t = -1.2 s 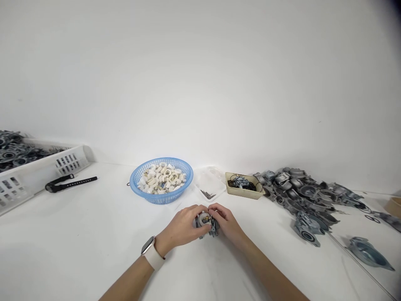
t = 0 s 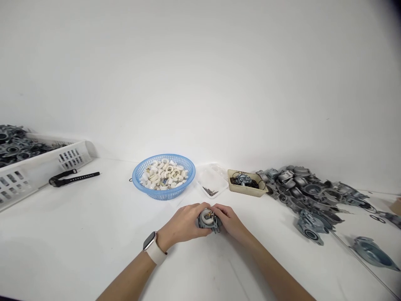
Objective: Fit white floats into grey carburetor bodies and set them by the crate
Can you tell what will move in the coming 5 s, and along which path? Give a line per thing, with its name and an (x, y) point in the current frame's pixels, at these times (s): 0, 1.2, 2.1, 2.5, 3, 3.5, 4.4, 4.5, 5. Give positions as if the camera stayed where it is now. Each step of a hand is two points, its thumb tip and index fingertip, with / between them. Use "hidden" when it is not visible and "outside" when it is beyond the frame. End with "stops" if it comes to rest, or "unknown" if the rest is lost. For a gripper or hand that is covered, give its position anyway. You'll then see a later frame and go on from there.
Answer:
right hand: (211, 206)/(210, 216) (211, 206)/(213, 219) (211, 206)/(214, 219) (211, 206)/(214, 219) (212, 206)/(213, 219) (212, 206)/(212, 219) (212, 206)/(208, 210) (211, 206)/(208, 207) (213, 212)/(211, 209)

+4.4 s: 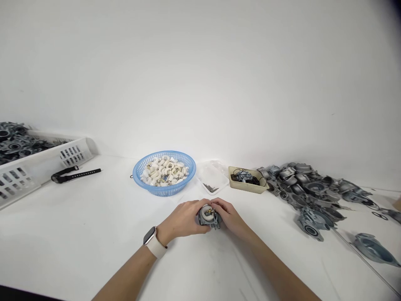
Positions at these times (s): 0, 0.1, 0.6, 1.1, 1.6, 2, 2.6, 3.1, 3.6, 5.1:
white plastic float: (207, 212) (207, 213) (206, 212) (207, 213) (207, 214) (208, 212) (206, 212) (203, 212) (206, 213) (193, 194)
left hand: (209, 228)/(214, 208) (208, 228)/(215, 208) (207, 228)/(214, 210) (204, 227)/(213, 213) (211, 226)/(216, 213) (211, 218)/(215, 211) (214, 220)/(214, 210) (208, 220)/(211, 210) (210, 225)/(213, 212) (195, 187)/(196, 187)
right hand: (212, 202)/(208, 206) (212, 202)/(208, 203) (214, 208)/(211, 205) (219, 209)/(214, 208) (219, 214)/(214, 211) (221, 208)/(218, 208) (211, 186)/(210, 188) (212, 199)/(209, 202) (218, 205)/(214, 205) (213, 226)/(208, 208)

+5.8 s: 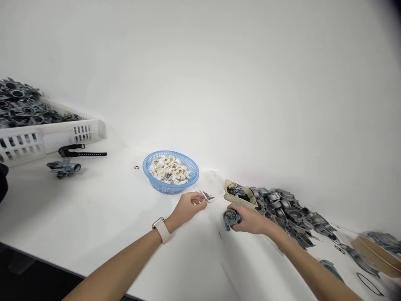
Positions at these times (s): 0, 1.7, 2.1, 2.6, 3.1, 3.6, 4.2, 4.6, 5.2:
grey carburetor body: (231, 218) (210, 221) stops
white plastic float: (197, 201) hidden hidden (210, 217) stops
left hand: (207, 204)/(207, 201) (210, 221)/(214, 217) (212, 221)/(214, 217) (212, 221)/(216, 216) (211, 221)/(217, 211) (213, 224)/(217, 213) (212, 221)/(216, 218) stops
right hand: (235, 228)/(227, 216) (210, 246)/(211, 256) (229, 239)/(228, 240) (220, 215)/(218, 211) (219, 213)/(216, 212) (219, 214)/(215, 212) (218, 214)/(214, 210) stops

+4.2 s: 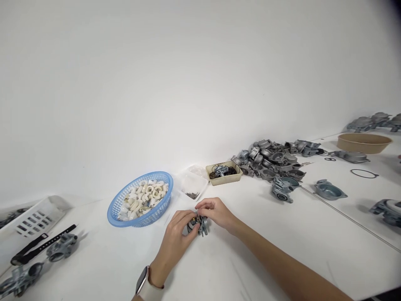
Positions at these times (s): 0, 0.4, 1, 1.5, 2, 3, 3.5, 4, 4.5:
right hand: (198, 212)/(195, 210) (199, 212)/(195, 210) (199, 211)/(194, 212) (201, 210)/(196, 212) (203, 213)/(197, 215) (201, 225)/(198, 215) stops

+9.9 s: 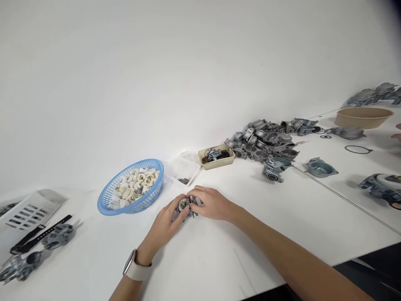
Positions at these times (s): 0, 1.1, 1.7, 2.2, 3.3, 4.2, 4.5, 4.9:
right hand: (193, 204)/(187, 201) (191, 202)/(187, 199) (189, 197)/(193, 203) (189, 198)/(195, 204) (190, 198)/(189, 200) stops

